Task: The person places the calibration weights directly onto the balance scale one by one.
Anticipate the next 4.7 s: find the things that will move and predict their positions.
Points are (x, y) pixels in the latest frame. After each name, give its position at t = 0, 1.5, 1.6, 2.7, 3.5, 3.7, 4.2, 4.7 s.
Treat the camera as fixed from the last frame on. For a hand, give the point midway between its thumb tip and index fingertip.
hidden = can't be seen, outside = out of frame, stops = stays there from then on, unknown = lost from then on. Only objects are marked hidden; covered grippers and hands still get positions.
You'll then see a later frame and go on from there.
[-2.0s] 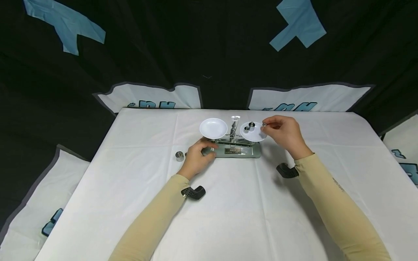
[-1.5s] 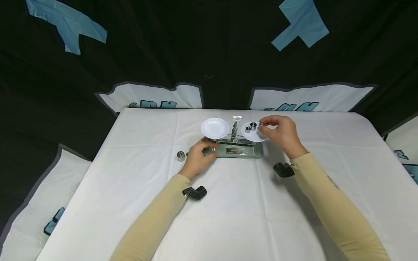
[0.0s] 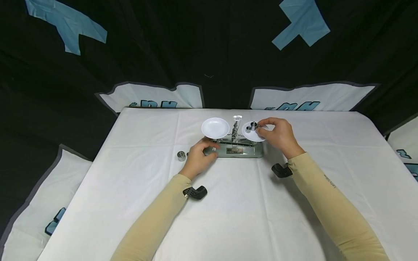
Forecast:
right hand: (253, 128) (306, 144) (308, 150) (292, 162) (287, 164) (284, 164) (282, 165) (281, 166)

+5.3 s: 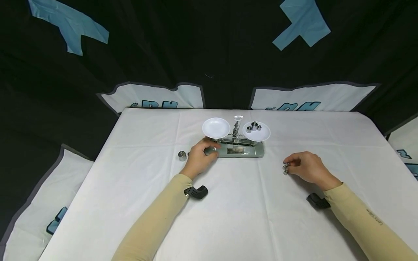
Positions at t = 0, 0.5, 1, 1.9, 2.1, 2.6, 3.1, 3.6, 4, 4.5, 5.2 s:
small steel calibration weight: (287, 165) (285, 162) (289, 154) (290, 139) (288, 136) (281, 128) (270, 124) (265, 126) (262, 128) stops
right hand: (280, 166) (279, 164) (281, 155) (281, 141) (279, 138) (272, 129) (262, 126) (259, 127) (256, 129) stops

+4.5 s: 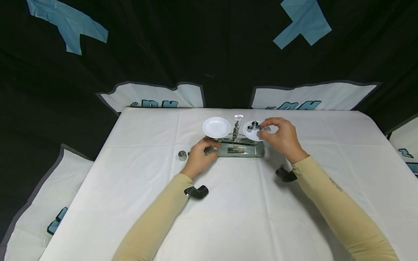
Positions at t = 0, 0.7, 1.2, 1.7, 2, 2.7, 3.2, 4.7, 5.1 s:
right hand: (256, 131) (255, 131) (257, 129) (269, 125) (285, 133) (296, 159) (290, 167) (278, 174) (277, 174)

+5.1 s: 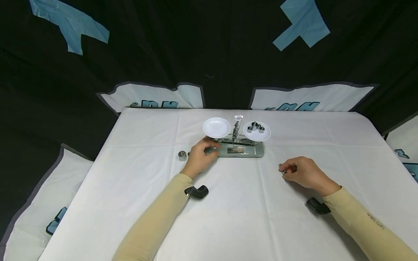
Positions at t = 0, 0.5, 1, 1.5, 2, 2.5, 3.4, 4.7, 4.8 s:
smaller steel calibration weight: (284, 173) (284, 172) (286, 165) (286, 149) (269, 134) (254, 131) (251, 133) stops
right hand: (276, 174) (276, 174) (279, 167) (279, 152) (262, 137) (250, 133) (246, 134) (271, 129) (277, 132)

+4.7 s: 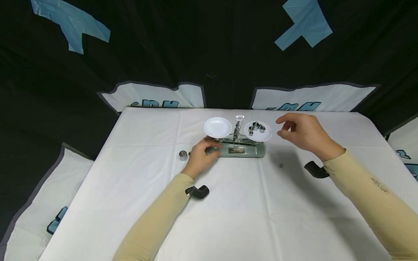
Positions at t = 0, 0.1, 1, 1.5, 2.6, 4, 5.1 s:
tiny steel calibration weight: (281, 165) (281, 165) (281, 165) (281, 165) (280, 165) (278, 162) (273, 136)
right hand: (272, 129) (278, 132) (296, 155) (285, 164) (273, 166) (275, 163) (268, 138)

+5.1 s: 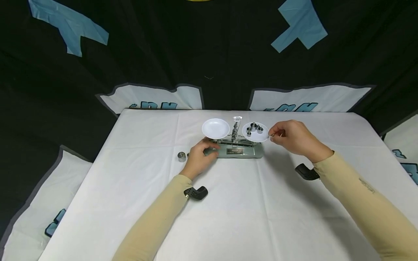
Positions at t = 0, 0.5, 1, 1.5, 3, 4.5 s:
tiny steel calibration weight: (270, 136) (262, 131) (256, 131) (254, 133) stops
right hand: (266, 138) (259, 133) (251, 134) (250, 134) (262, 130) (285, 143)

